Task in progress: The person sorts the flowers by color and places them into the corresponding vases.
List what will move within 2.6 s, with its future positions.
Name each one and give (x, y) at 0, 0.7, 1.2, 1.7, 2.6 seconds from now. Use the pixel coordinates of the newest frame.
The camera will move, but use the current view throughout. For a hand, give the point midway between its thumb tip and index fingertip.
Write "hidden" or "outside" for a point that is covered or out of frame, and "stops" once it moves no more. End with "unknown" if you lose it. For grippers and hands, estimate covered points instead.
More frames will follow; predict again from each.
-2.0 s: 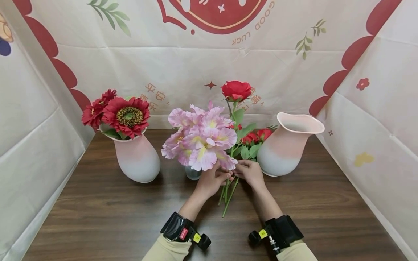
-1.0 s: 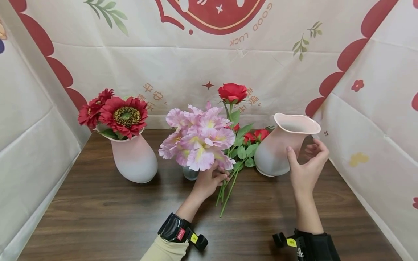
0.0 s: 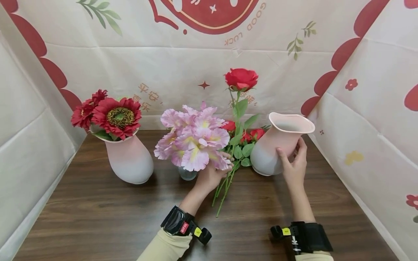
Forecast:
red rose with leafy stem: (238, 107) (287, 67) (306, 44) (301, 43) (264, 108)
left hand: (239, 162) (283, 142) (303, 102) (299, 97) (283, 118)

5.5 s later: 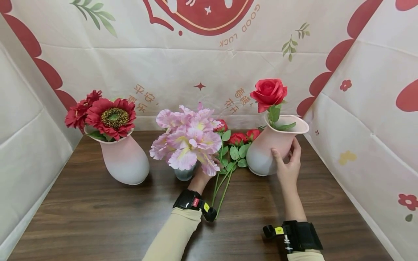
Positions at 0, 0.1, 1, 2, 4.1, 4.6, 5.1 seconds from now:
red rose with leafy stem: hidden hidden (231, 118) (238, 97) (259, 93) (297, 51) (318, 113)

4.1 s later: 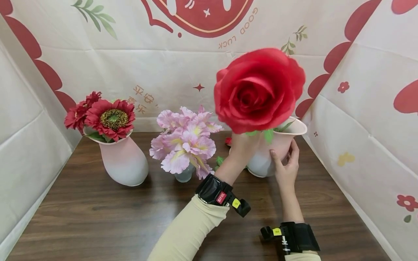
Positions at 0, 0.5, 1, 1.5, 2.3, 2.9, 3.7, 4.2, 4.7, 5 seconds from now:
red rose with leafy stem: (258, 94) (294, 53) (315, 113) stops
red rose with leafy stem: (243, 150) (243, 150) (243, 150) (243, 150) (243, 150) (242, 150) (240, 149) (239, 135) (234, 116) (238, 97)
left hand: (270, 116) (282, 105) (264, 124) (240, 143) (238, 162) (235, 170) (236, 166) (236, 154) (232, 141) (234, 133)

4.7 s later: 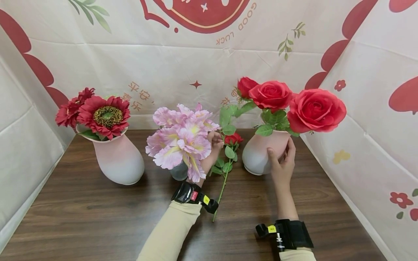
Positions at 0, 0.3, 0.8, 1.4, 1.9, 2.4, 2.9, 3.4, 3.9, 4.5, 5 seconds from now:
red rose with leafy stem: (232, 113) (236, 94) (234, 75) (249, 65) (272, 69) (293, 72) (302, 87) stops
left hand: (229, 139) (232, 131) (237, 123) (256, 112) unknown

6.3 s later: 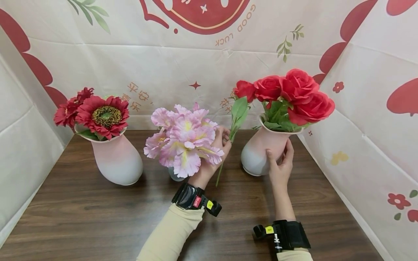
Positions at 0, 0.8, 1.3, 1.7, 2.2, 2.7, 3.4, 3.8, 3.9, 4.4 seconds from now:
red rose with leafy stem: (238, 115) (228, 95) (223, 97) (294, 90) (289, 74) (288, 77) (306, 50) (305, 62) (305, 71) (276, 85)
left hand: (237, 139) (242, 117) (257, 118) (276, 110) (280, 108) (280, 108) (287, 95) (285, 103) (283, 108) (271, 117)

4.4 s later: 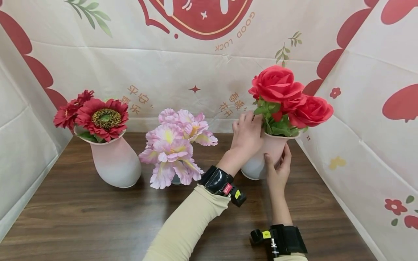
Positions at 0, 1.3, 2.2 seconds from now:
left hand: (270, 123) (182, 181) unknown

